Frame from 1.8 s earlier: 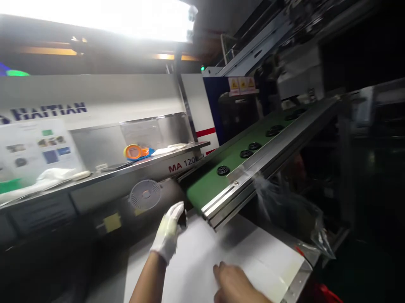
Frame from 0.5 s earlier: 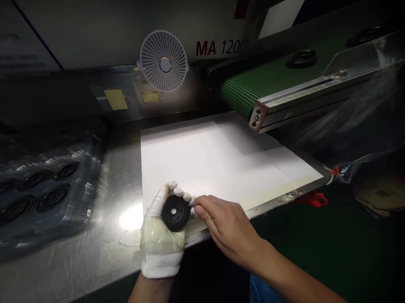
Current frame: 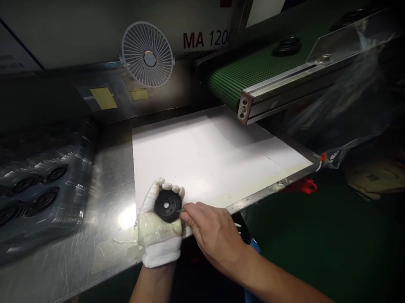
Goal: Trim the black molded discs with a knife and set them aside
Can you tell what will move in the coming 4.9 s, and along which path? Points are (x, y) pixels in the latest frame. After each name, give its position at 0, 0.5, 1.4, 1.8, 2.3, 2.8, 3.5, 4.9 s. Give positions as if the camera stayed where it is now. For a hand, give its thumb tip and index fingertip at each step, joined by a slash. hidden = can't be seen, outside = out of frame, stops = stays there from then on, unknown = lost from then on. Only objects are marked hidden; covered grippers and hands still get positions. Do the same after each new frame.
white utility knife: (201, 215) (204, 210) (200, 220) (201, 218) (202, 218) (201, 221) (200, 223) (200, 226)
left hand: (160, 186)/(160, 183) (163, 187)/(163, 180) (161, 184)/(159, 180) (158, 187)/(156, 181) (161, 190)/(168, 176) (159, 184)/(158, 181) (161, 186)/(160, 177) (162, 185)/(160, 181)
right hand: (186, 214)/(189, 219) (189, 208)/(192, 214) (183, 216)/(186, 222) (185, 212)/(189, 218) (186, 213)/(188, 220) (182, 217)/(186, 225) stops

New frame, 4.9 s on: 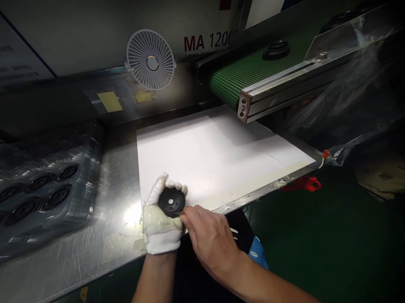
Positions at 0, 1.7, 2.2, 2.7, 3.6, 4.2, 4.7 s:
black molded disc: (171, 202) hidden hidden (129, 175) stops
black molded disc: (276, 51) (276, 51) (251, 65) (221, 81) (171, 208) (174, 207) (174, 208)
white utility knife: (202, 221) (253, 178) (258, 175) (265, 171) (202, 222) (206, 217) (208, 221)
right hand: (186, 215)/(188, 221) (263, 162)/(248, 176) unknown

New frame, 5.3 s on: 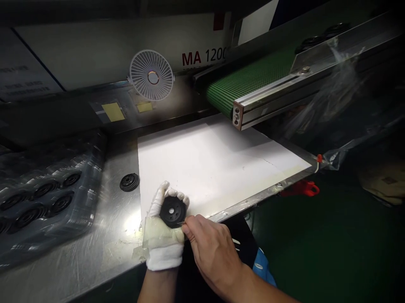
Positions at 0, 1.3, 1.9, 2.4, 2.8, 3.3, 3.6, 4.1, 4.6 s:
black molded disc: (173, 212) (172, 218) (170, 219) (170, 218) (168, 216) (171, 214) (170, 215) (173, 213) (182, 213)
white utility knife: (203, 231) (208, 225) (205, 226) (205, 227) (201, 238) (202, 233) (202, 233) (209, 229) (217, 231)
left hand: (165, 192)/(165, 186) (166, 199)/(168, 188) (165, 198)/(170, 185) (165, 193)/(165, 189) (163, 194)/(164, 190) (163, 195)/(164, 186) (165, 194)/(165, 188) (166, 195)/(170, 186) (170, 191)/(175, 185)
right hand: (188, 225)/(189, 232) (193, 221)/(194, 229) (191, 222)/(192, 230) (191, 222)/(192, 231) (188, 229)/(189, 239) (186, 229)/(187, 237) (187, 228)/(189, 236) (193, 225)/(207, 235) (212, 229)/(212, 243)

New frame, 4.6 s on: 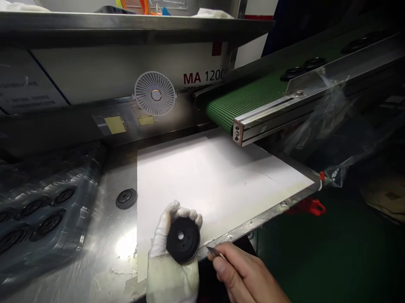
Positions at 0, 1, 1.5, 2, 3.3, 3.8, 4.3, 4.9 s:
black molded disc: (183, 239) (183, 244) (192, 260) (188, 270) (186, 261) (185, 261) (184, 258) (183, 253)
white utility knife: (221, 261) (259, 253) (305, 277) (291, 275) (246, 249) (245, 247) (248, 242) (239, 245)
left hand: (170, 212)/(175, 205) (174, 229)/(180, 213) (182, 229)/(203, 224) (180, 229)/(199, 234) (173, 235)/(182, 234) (172, 244)/(187, 245) unknown
right hand: (216, 260)/(216, 276) (253, 231)/(239, 224) (244, 249)/(235, 242) (231, 271)/(223, 256) (204, 250)/(207, 254) (202, 248)/(207, 253) (212, 241)/(214, 244) (205, 245)/(207, 245)

